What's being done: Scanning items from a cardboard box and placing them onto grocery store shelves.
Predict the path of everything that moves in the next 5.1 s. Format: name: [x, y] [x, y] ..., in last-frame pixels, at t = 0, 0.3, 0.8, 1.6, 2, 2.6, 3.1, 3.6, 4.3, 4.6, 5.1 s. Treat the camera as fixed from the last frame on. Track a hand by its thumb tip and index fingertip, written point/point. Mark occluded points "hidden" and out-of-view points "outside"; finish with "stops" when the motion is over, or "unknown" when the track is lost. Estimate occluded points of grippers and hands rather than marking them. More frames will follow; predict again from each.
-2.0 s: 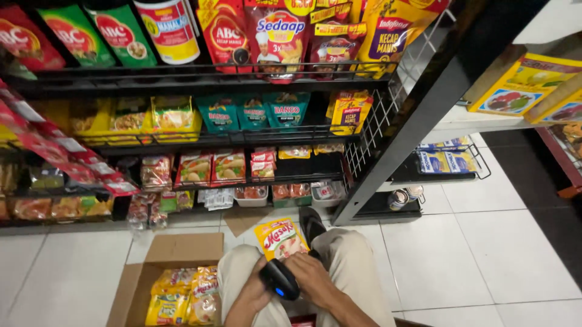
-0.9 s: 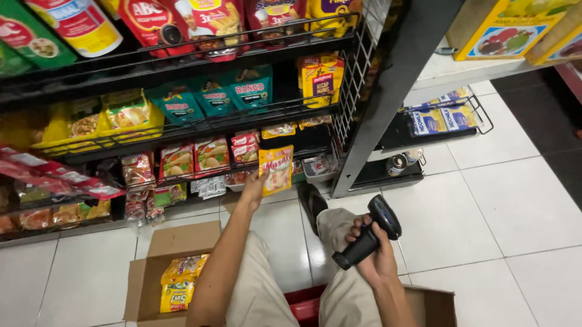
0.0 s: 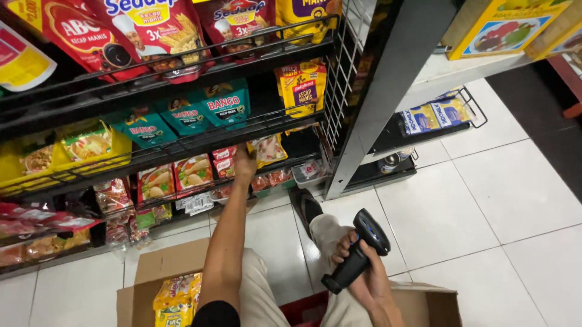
black handheld barcode scanner: [358, 252] [354, 247] [345, 249] [340, 252] [340, 251] [338, 254] [329, 244] [294, 229] [284, 232] [287, 240] [264, 255]
left hand: [254, 149]/[245, 138] [269, 160]/[265, 148] [273, 165]/[266, 157] [272, 162]/[264, 151] [274, 162]/[267, 150] [277, 157]/[266, 146] [210, 231]/[197, 222] outside [191, 308]/[175, 311] [182, 305]/[176, 306] [181, 306]/[177, 298]
right hand: [362, 242]/[355, 240] [355, 237]/[349, 235] [349, 238]/[343, 236] [345, 241]/[338, 238] [345, 241]/[336, 237] [344, 243]/[335, 240] [333, 228]/[325, 227] [295, 217]/[289, 221] [288, 225]/[283, 228] [288, 229]/[281, 233] [264, 248]/[262, 248]

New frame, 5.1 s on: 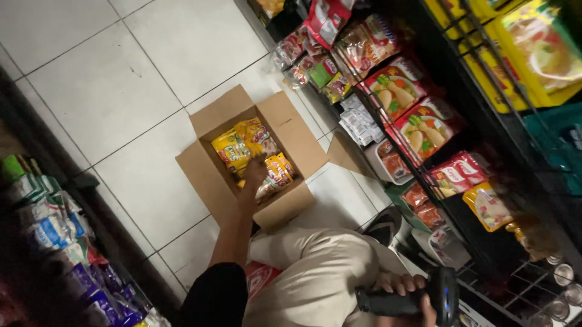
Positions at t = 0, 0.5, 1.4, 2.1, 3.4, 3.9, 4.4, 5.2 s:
black handheld barcode scanner: [416, 300] [416, 303] [414, 299] outside outside outside outside outside
yellow Masako seasoning packet: [256, 137] [256, 137] [257, 139] [435, 312] outside outside outside outside
left hand: [263, 161]/[267, 152] [268, 161]/[265, 154] [260, 152]/[259, 148] outside outside outside outside outside/[449, 321]
right hand: [429, 302]/[421, 292] [429, 305]/[421, 294] [425, 298]/[419, 285] outside outside outside outside outside

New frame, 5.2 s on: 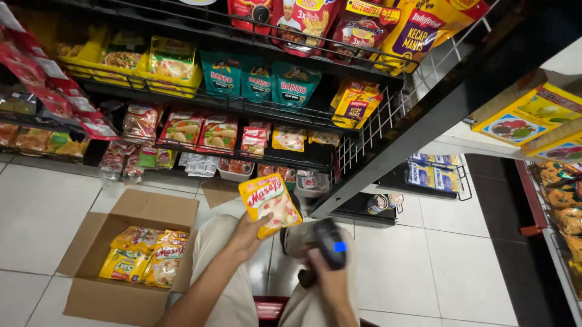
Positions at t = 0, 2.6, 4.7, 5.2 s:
black handheld barcode scanner: [326, 248] [345, 245] hidden hidden
yellow Masako seasoning packet: [270, 204] [293, 152] stops
yellow Masako seasoning packet: [137, 239] [137, 239] [137, 239] [91, 267]
left hand: [272, 214]/[272, 201] outside/[158, 322] [154, 268]/[154, 268] [120, 268]/[119, 271]
right hand: [313, 253]/[315, 247] [346, 233]/[342, 232] unknown

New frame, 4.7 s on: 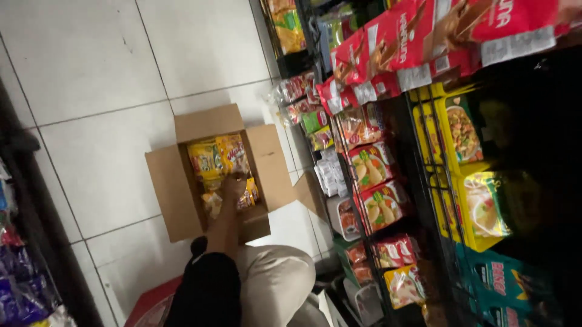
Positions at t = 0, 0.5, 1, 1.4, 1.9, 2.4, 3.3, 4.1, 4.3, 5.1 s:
yellow Masako seasoning packet: [234, 154] [238, 153] [357, 259] outside outside outside outside outside outside [439, 320]
left hand: [243, 174]/[241, 170] [244, 174]/[239, 172] [341, 287]/[338, 276] outside outside outside outside outside outside [443, 323]/[445, 314]

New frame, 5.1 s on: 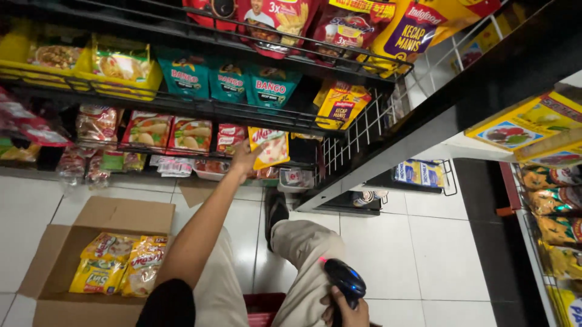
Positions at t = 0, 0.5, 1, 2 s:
left hand: [266, 146]/[264, 140] [263, 144]/[251, 127] [264, 193]/[268, 172] [264, 193]/[266, 168]

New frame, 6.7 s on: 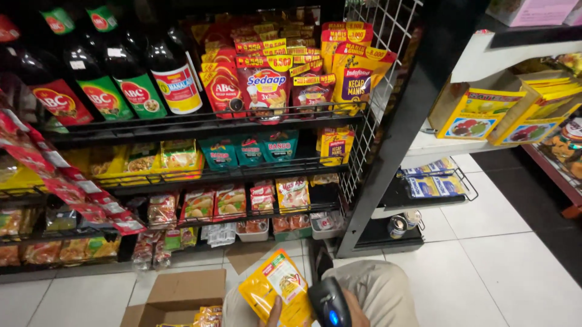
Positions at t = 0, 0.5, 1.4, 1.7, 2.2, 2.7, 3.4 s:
black handheld barcode scanner: [329, 305] [345, 284] [309, 317] [310, 307] [345, 285] [318, 307] [378, 305]
yellow Masako seasoning packet: [277, 290] [290, 282] [266, 250] [264, 249] [303, 284] [298, 268] [281, 199]
left hand: [280, 312]/[278, 294] [285, 282]/[292, 275] [250, 252]/[265, 246] [248, 252]/[266, 245] [298, 283]/[305, 280] [297, 272]/[300, 267] [279, 201]/[276, 195]
right hand: [333, 324]/[340, 304] [327, 293]/[331, 283] outside [303, 325]/[309, 319] [323, 298]/[329, 289] [324, 316]/[321, 294] [372, 294]/[369, 298]

